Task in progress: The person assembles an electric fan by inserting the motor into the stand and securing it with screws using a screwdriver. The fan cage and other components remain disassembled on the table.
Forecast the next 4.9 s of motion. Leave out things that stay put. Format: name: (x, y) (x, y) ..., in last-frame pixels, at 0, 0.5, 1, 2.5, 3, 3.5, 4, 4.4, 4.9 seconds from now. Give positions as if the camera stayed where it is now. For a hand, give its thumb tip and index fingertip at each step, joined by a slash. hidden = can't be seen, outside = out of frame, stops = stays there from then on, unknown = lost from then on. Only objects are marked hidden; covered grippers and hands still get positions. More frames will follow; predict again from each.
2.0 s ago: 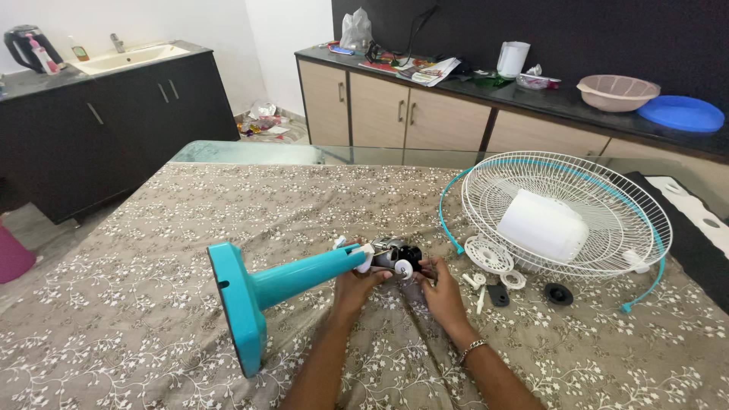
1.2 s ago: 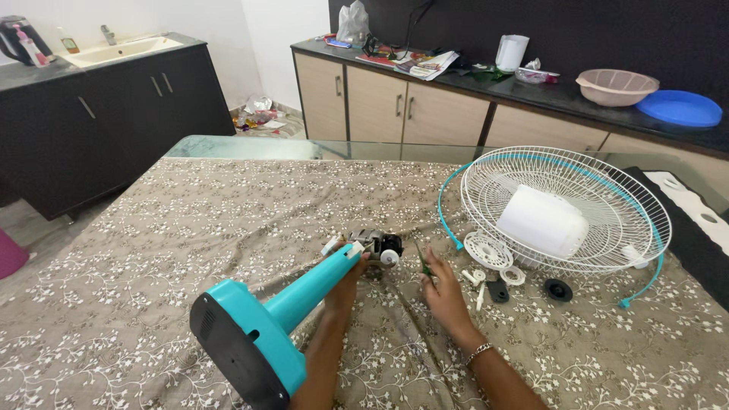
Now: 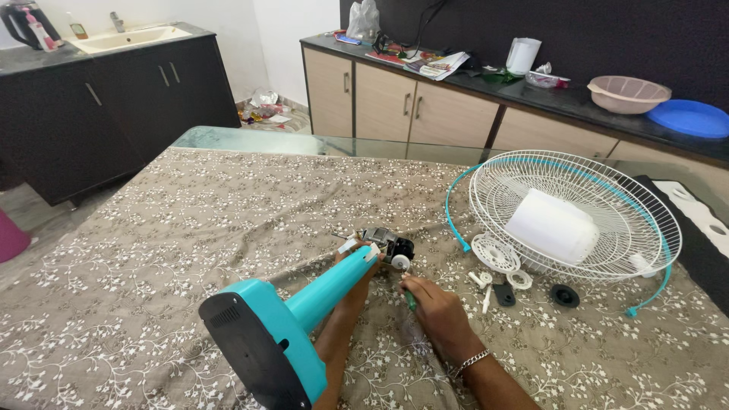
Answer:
right hand: (402, 294)/(403, 282) (404, 295)/(402, 280) (404, 295)/(402, 281) (396, 307)/(396, 298) (399, 309)/(392, 302) (398, 311)/(381, 300) (388, 312)/(385, 310) stops

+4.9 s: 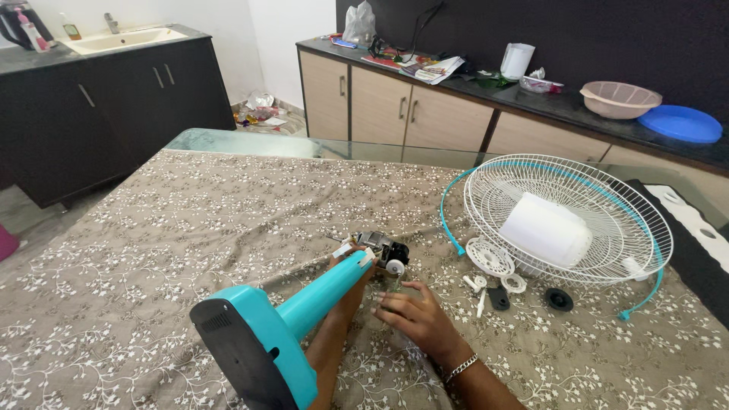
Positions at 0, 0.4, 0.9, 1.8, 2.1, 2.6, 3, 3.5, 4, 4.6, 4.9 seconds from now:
teal fan stand: hidden hidden (272, 322) (267, 315) (267, 303) (275, 312) (270, 307) (273, 310) (276, 314) (288, 331) (283, 327)
green-handled screwdriver: (395, 292) (393, 294) (408, 285) hidden hidden hidden (413, 288) hidden hidden (466, 276) (495, 290)
white plastic locking knob: hidden hidden (336, 249) (336, 246) (337, 244) (344, 247) (339, 246) (343, 247) (345, 248) (353, 260) (350, 256)
right hand: (385, 319)/(376, 312) (387, 318)/(376, 312) (392, 289)/(411, 284) (399, 289)/(398, 279) (405, 290)/(397, 276) (389, 293)/(394, 284) (397, 290)/(407, 282) (396, 289)/(406, 280) (387, 284)/(405, 277) (449, 279)/(453, 281) (477, 292)/(488, 295)

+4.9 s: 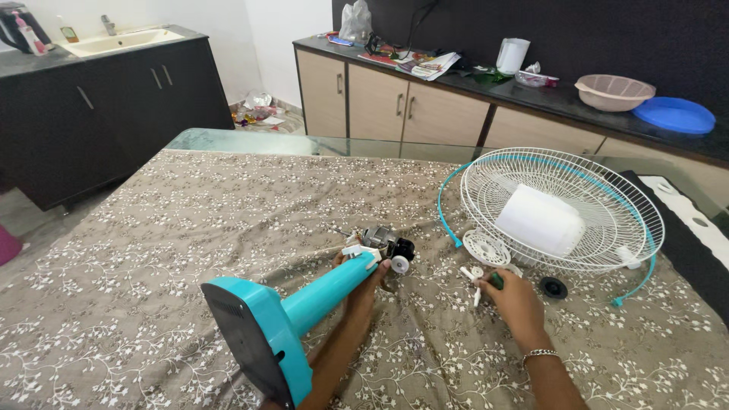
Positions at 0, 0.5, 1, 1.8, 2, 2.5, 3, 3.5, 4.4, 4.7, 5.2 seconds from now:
teal fan stand: (287, 319) (274, 308) (267, 251) (304, 236) (304, 242) (300, 242) (301, 240) (297, 243) stops
black and silver fan motor: (392, 246) (391, 252) (398, 261) (427, 279) (428, 279) (424, 269) stops
green-handled screwdriver: (494, 280) (480, 274) (414, 272) (393, 267) (388, 266) (373, 262) (365, 263) (367, 273) (365, 274) (369, 269) (364, 277)
white plastic locking knob: (351, 249) (345, 248) (344, 240) (373, 257) (372, 265) (367, 264) stops
left hand: (381, 263)/(356, 249) (349, 269)/(346, 260) (318, 250)/(334, 242) (352, 260)/(354, 253) (352, 265)/(351, 255) (347, 263)/(350, 244) (346, 262)/(350, 242) (343, 266)/(348, 242) (342, 268)/(347, 240) (342, 267)/(346, 241) (343, 270)/(339, 243)
right hand: (476, 282)/(487, 286) (462, 273)/(469, 280) (390, 285)/(408, 258) (409, 301)/(441, 279) (420, 304)/(439, 292) (354, 282)/(381, 262) (354, 274)/(365, 254) (362, 280)/(358, 261) (363, 279)/(363, 257) (364, 274)/(371, 248) (362, 283)/(362, 275)

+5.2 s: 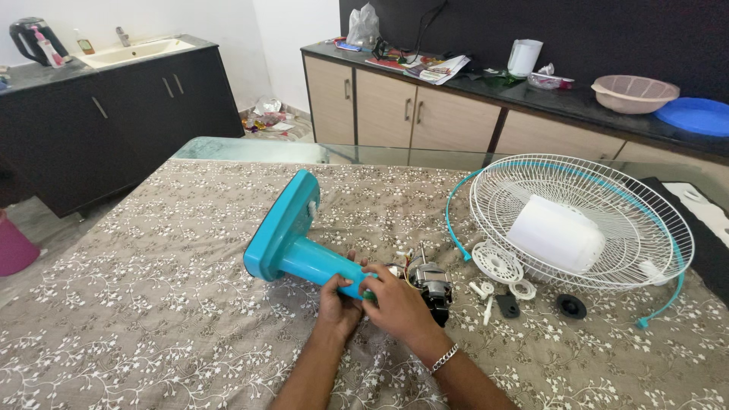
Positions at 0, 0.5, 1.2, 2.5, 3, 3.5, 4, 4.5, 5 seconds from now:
green-handled screwdriver: (369, 295) (369, 292) (369, 288) (370, 291) (373, 286) (441, 263) (547, 278) (546, 308) (516, 307)
white plastic locking knob: (367, 280) (364, 281) (363, 282) (365, 278) (377, 270) (425, 250) (529, 273) (529, 307) (530, 310)
left hand: (347, 285)/(343, 256) (347, 283)/(353, 254) (349, 287)/(345, 256) (349, 284)/(354, 254) (349, 284)/(354, 255) (350, 279)/(354, 255) (355, 272)/(362, 261) (355, 271)/(364, 262) (364, 277)/(368, 261)
right hand: (367, 301)/(367, 292) (384, 297)/(366, 275) (377, 293)/(361, 274) (366, 299)/(366, 282) (380, 286)/(370, 278) (428, 263)/(420, 242) (524, 283)/(528, 272) (528, 307)/(532, 304) (446, 340)/(462, 286)

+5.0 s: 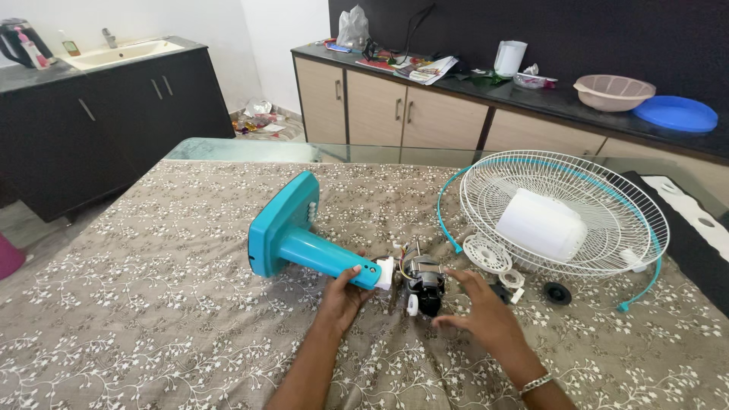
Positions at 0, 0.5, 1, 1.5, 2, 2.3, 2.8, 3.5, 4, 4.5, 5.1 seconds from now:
green-handled screwdriver: (503, 294) (472, 293) (438, 293) (435, 293) hidden hidden hidden (463, 282) (424, 244) (402, 239) (404, 245)
left hand: (358, 268)/(360, 254) (364, 266)/(345, 252) (356, 276)/(353, 249) (336, 257)/(352, 248) (344, 273)/(339, 249) (343, 273)/(331, 248) (351, 259)/(332, 243) (345, 245)/(330, 239) (352, 249)/(350, 246) stops
right hand: (436, 326)/(451, 275) (414, 319)/(424, 287) (409, 315)/(433, 269) (420, 316)/(415, 291) (410, 332)/(418, 285) (415, 330)/(420, 283) (426, 322)/(427, 287) (454, 281)/(449, 266) (423, 247)/(419, 236) (397, 240)/(397, 233) (399, 250)/(399, 239)

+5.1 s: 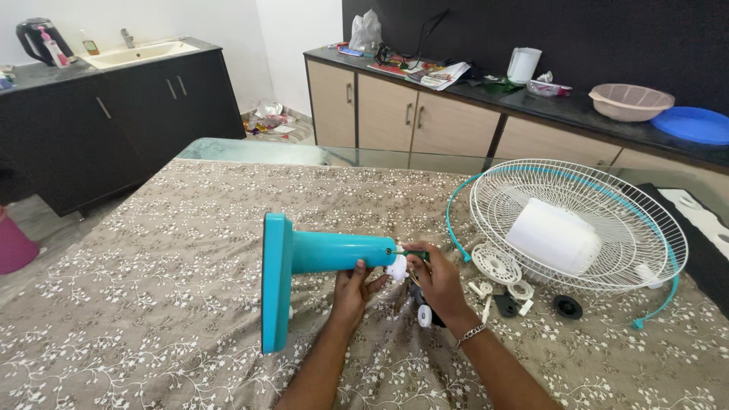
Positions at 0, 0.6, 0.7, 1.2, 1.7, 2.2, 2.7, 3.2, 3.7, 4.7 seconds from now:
green-handled screwdriver: (415, 254) (405, 260) (405, 260) (411, 273) (409, 277) (406, 282) (404, 279) (413, 285) stops
left hand: (359, 259)/(361, 251) (358, 265)/(371, 257) (358, 265)/(372, 257) (345, 259)/(366, 250) (356, 255)/(362, 249) (373, 260)/(371, 253) (370, 262)/(368, 255) (390, 313)/(373, 298) (389, 375)/(376, 348) (391, 369)/(376, 335)
right hand: (409, 258)/(410, 247) (403, 271)/(409, 262) (405, 272)/(410, 264) (405, 276)/(409, 275) (405, 282)/(415, 293) (387, 296)/(383, 281) (410, 290)/(398, 278) (405, 285)/(402, 278) stops

